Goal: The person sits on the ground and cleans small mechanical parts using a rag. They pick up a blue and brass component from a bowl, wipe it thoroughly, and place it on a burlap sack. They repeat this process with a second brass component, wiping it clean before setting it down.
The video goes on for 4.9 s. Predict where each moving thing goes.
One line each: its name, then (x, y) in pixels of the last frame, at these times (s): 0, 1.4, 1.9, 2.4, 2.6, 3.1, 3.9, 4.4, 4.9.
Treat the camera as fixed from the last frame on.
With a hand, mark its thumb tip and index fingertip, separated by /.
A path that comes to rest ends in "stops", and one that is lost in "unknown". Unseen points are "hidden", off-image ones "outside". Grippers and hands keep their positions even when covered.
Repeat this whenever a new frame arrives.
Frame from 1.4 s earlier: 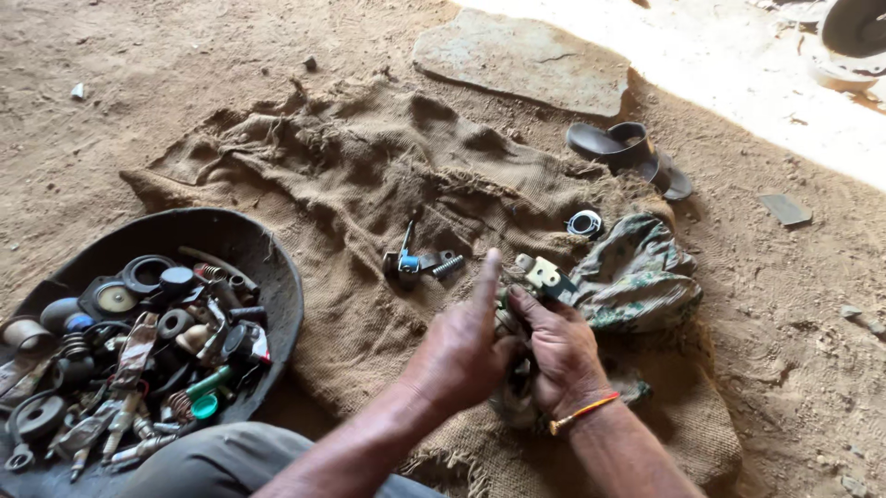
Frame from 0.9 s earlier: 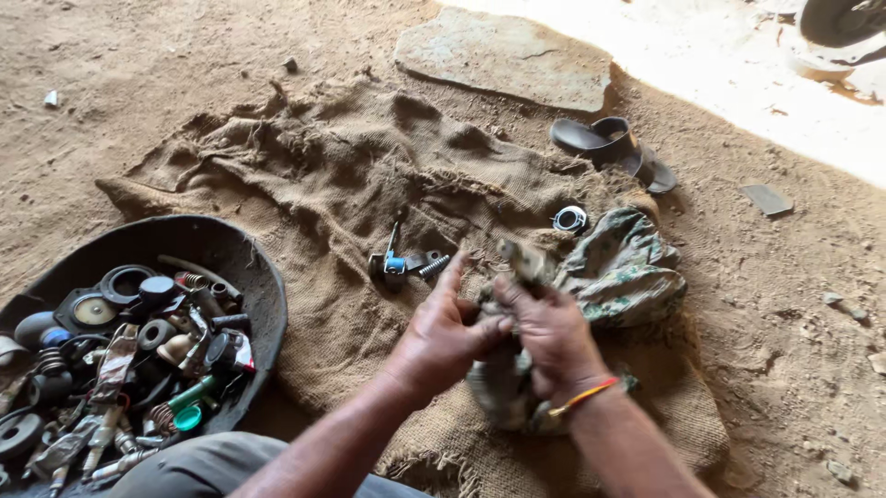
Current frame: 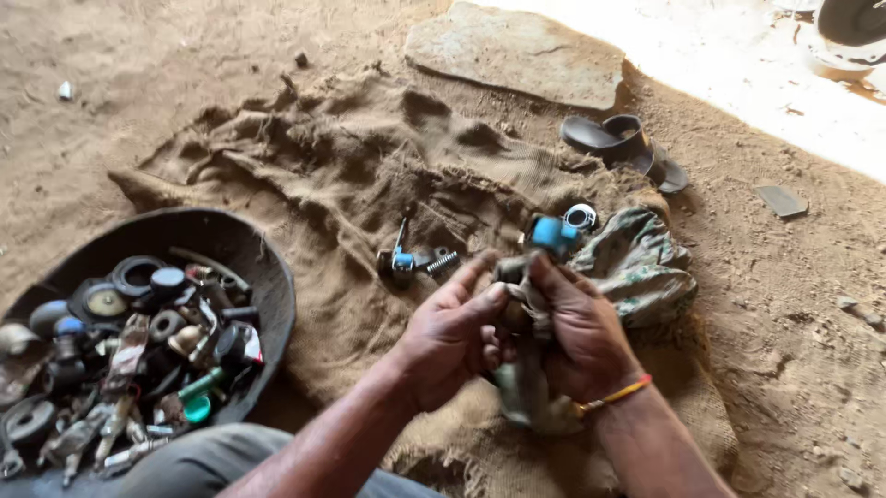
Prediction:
blue and brass lever component: (548, 241) (536, 251) (528, 243) (496, 247) (500, 266) (509, 282) (497, 276) (523, 288) (507, 290)
green camouflage rag: (602, 293) (599, 297) (594, 288) (574, 310) (597, 294) (598, 304) (598, 296) (574, 319) (575, 325)
left hand: (505, 293)/(502, 257) (514, 300)/(503, 265) (509, 302)/(500, 254) (506, 303)/(501, 249) (524, 329)/(519, 265) (534, 347)/(511, 266) (522, 329)/(500, 265) (521, 345)/(510, 276) (501, 314)/(508, 300)
right hand: (543, 269)/(517, 282) (538, 273)/(521, 276) (537, 271)/(510, 275) (611, 234)/(580, 240) (520, 283)/(516, 260) (528, 272)/(532, 265) (524, 270)/(512, 255) (603, 247)/(597, 239) (553, 275)/(527, 258)

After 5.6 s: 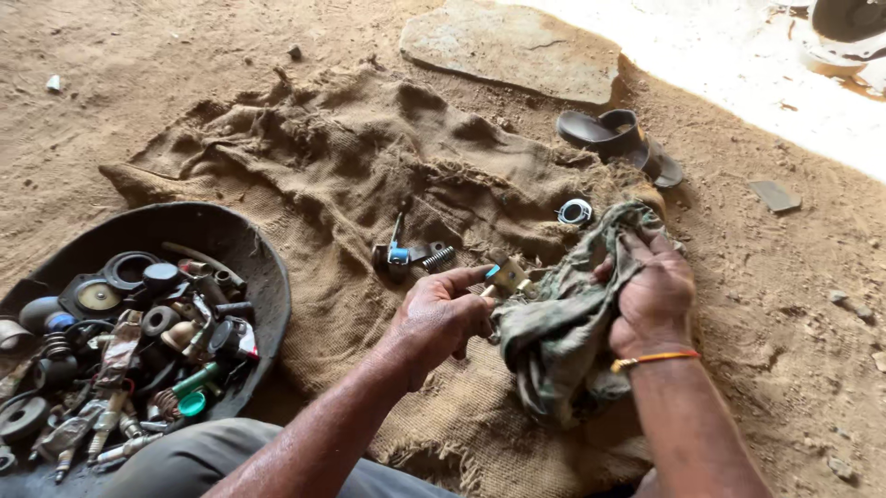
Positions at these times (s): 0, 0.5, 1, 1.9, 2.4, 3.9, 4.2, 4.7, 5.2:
blue and brass lever component: (504, 278) (503, 268) (476, 260) (499, 284) (433, 236) (419, 236) stops
green camouflage rag: (570, 318) (555, 313) (568, 310) (551, 316) (561, 318) (576, 322) (573, 321) (571, 306) (561, 260)
domed brass cap: (179, 335) (179, 335) (179, 335) (179, 335) (179, 335) hidden (253, 233) (480, 297) (457, 275)
left hand: (485, 312)/(496, 276) (484, 296)/(497, 287) (462, 277)/(478, 283) (476, 295)/(474, 300) (408, 245)/(415, 242) (174, 334)/(165, 326) (240, 201)/(255, 223) (469, 278)/(482, 300) (463, 248)/(467, 283)
right hand: (628, 236)/(615, 226) (574, 234)/(565, 237) (605, 233)/(600, 230) (560, 248)/(553, 260) (621, 227)/(614, 226) (627, 220)/(621, 217) (619, 223)/(601, 223) (571, 278)/(573, 266) (467, 321)/(456, 287)

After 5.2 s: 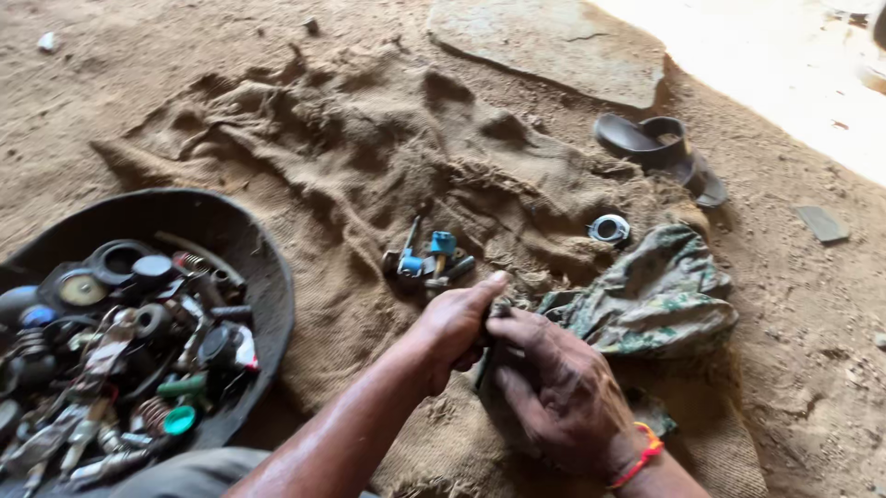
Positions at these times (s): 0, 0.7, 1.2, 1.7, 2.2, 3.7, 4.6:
green camouflage rag: (626, 311) (635, 329) (646, 338) (646, 338) (640, 354) (640, 346) (615, 360)
domed brass cap: (496, 313) (543, 311) (553, 305) (547, 302) (555, 306) (508, 330) (521, 310)
left hand: (499, 274)/(500, 314) (529, 285)/(543, 295) (544, 320)/(556, 299) (541, 310)/(554, 292) (558, 315)/(552, 296) (507, 297)/(493, 341) (506, 292)/(516, 293)
right hand: (505, 370)/(494, 328) (554, 371)/(540, 372) (558, 340)/(563, 322) (564, 332)/(573, 303) (569, 332)/(585, 290) (531, 374)/(509, 335) (638, 311)/(631, 285)

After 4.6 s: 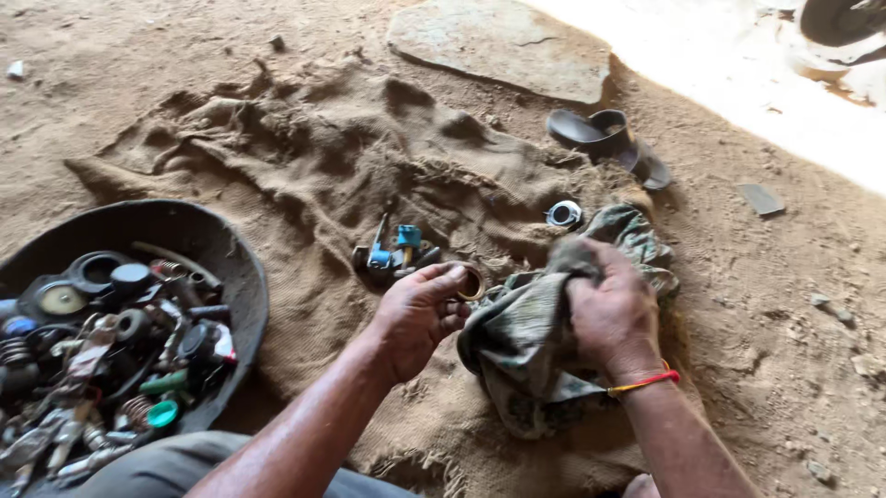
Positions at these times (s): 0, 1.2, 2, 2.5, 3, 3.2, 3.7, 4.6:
green camouflage rag: (554, 321) (574, 300) (565, 299) (570, 296) (575, 297) (571, 297) (578, 294) (597, 300)
domed brass cap: (467, 282) (467, 304) (491, 293) (494, 307) (512, 322) (491, 303) (511, 325) (468, 278)
left hand: (455, 269)/(465, 270) (466, 288)/(472, 290) (494, 290)/(501, 291) (500, 311)/(504, 323) (509, 331)/(503, 335) (497, 297)/(505, 314) (503, 315)/(506, 321) (451, 270)/(465, 277)
right hand: (570, 275)/(564, 253) (480, 306)/(489, 307) (507, 289)/(515, 273) (516, 293)/(512, 286) (518, 304)/(509, 301) (514, 296)/(511, 283) (530, 299)/(536, 291) (529, 315)/(532, 307)

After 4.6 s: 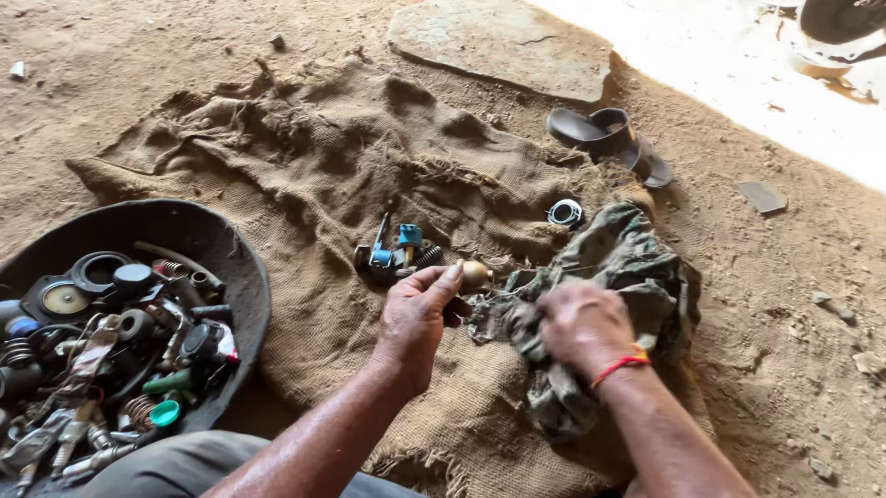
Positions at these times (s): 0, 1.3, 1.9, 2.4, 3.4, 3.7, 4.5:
green camouflage rag: (602, 297) (592, 299) (579, 316) (603, 303) (600, 304) (617, 301) (517, 302)
domed brass cap: (473, 275) (467, 308) (500, 300) (483, 299) (450, 281) (457, 292) (443, 315)
left hand: (457, 267)/(470, 274) (466, 299)/(480, 298) (488, 302)/(505, 297) (480, 307)/(482, 305) (427, 269)/(445, 274) (438, 270)/(452, 299) (437, 287)/(450, 314)
right hand: (534, 312)/(537, 304) (475, 312)/(473, 294) (554, 291)/(554, 277) (488, 317)/(485, 283) (512, 315)/(515, 291) (531, 293)/(526, 286) (462, 391)/(442, 338)

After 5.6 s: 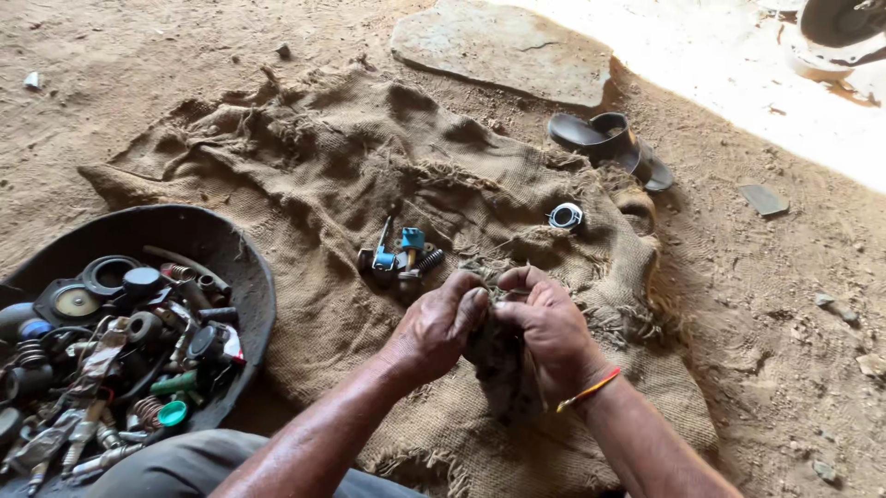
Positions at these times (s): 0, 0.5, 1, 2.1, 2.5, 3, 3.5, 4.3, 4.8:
blue and brass lever component: (413, 242) (413, 242) (413, 242) (413, 242) (413, 242) (413, 242) (404, 242) (449, 289) (448, 306)
green camouflage rag: (504, 346) (545, 325) (510, 328) (569, 323) (567, 334) (582, 316) stops
domed brass cap: (486, 297) (452, 292) (470, 315) (460, 306) (451, 319) (440, 335) (440, 335) hidden hidden
left hand: (476, 290)/(476, 292) (441, 263)/(453, 298) (469, 300)/(476, 333) (462, 303)/(468, 294) (428, 322)/(448, 292) (307, 170)/(297, 156) (320, 182)/(313, 172) (479, 278)/(478, 271) (459, 277)/(469, 272)
right hand: (493, 311)/(491, 292) (585, 250)/(585, 238) (482, 320)/(489, 306) (622, 264)/(632, 242) (591, 277)/(604, 247) (439, 283)/(446, 294) (402, 269)/(417, 270) (478, 322)/(458, 330) (456, 336)/(465, 350)

